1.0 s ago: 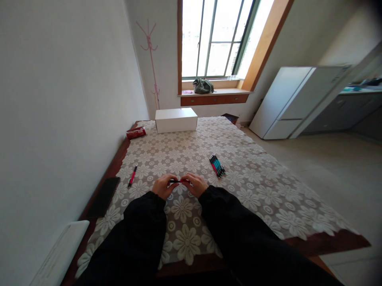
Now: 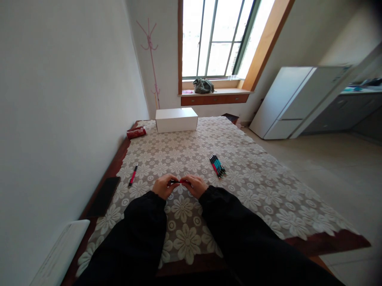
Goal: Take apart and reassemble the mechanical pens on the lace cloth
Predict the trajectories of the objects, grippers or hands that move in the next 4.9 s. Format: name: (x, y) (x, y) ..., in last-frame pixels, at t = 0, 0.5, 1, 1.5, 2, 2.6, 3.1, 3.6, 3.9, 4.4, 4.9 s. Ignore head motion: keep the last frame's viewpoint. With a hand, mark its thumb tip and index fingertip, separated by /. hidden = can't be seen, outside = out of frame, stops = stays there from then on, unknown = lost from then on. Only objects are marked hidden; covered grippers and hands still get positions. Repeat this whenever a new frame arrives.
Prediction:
left hand: (179, 184)/(177, 182) (180, 185)/(178, 183) (180, 185)/(179, 183) (179, 185)/(179, 182) (179, 184)/(179, 181) (179, 184)/(179, 182) (179, 185)/(179, 182) (175, 178)/(174, 183) (175, 180)/(175, 180) (175, 179)/(175, 181) (174, 178)/(174, 184)

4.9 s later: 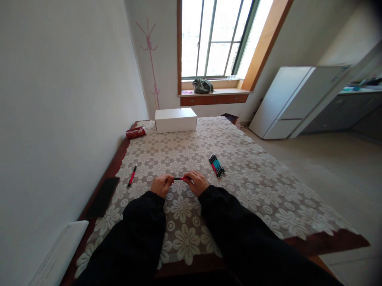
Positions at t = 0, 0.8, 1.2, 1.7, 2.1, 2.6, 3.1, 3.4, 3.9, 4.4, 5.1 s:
red and black mechanical pen: (184, 179) (184, 177) (184, 179) (186, 178) (204, 170) (207, 170) (212, 168) stops
red and black mechanical pen: (132, 176) (132, 176) (132, 176) (132, 176) (132, 176) (135, 176) (138, 175) (149, 173) (172, 182) (190, 182) (183, 176)
left hand: (173, 178)/(173, 184) (172, 177)/(173, 184) (173, 178)/(172, 184) (170, 176)/(170, 175) (155, 171)/(154, 168) (141, 175)/(141, 170) (140, 175)/(143, 170) (154, 173)/(154, 167) (175, 180)/(171, 175) (180, 184)/(177, 181) (174, 180)/(173, 179)
right hand: (184, 179)/(184, 180) (184, 179)/(183, 178) (184, 180)/(184, 180) (186, 179)/(186, 179) (204, 170)/(205, 170) (207, 170)/(208, 169) (212, 169)/(213, 167) (209, 166)/(211, 165) (179, 186)/(178, 182) (187, 174)/(186, 180) (189, 176)/(190, 175)

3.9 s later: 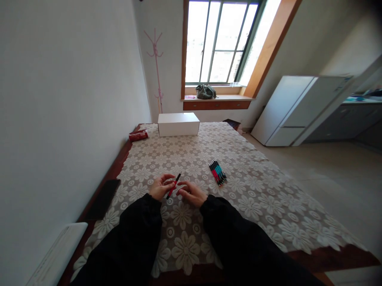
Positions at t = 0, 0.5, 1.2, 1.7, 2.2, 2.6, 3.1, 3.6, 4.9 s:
red and black mechanical pen: (173, 187) (192, 188) (184, 181) (183, 181) (184, 184) (183, 182) (182, 183) (183, 190) (181, 192)
left hand: (176, 185)/(172, 180) (181, 189)/(178, 186) (175, 184)/(173, 183) (173, 184)/(173, 181) (175, 187)/(175, 184) (175, 187)/(174, 185) (175, 187)/(176, 184) (178, 193)/(178, 190) (179, 193)/(177, 197)
right hand: (180, 191)/(179, 187) (188, 179)/(187, 185) (190, 181)/(191, 180) (191, 180)/(191, 181) (189, 183)/(189, 182) (188, 184)/(189, 181) (188, 184)/(188, 184) (185, 191)/(184, 192) (182, 193)/(185, 195)

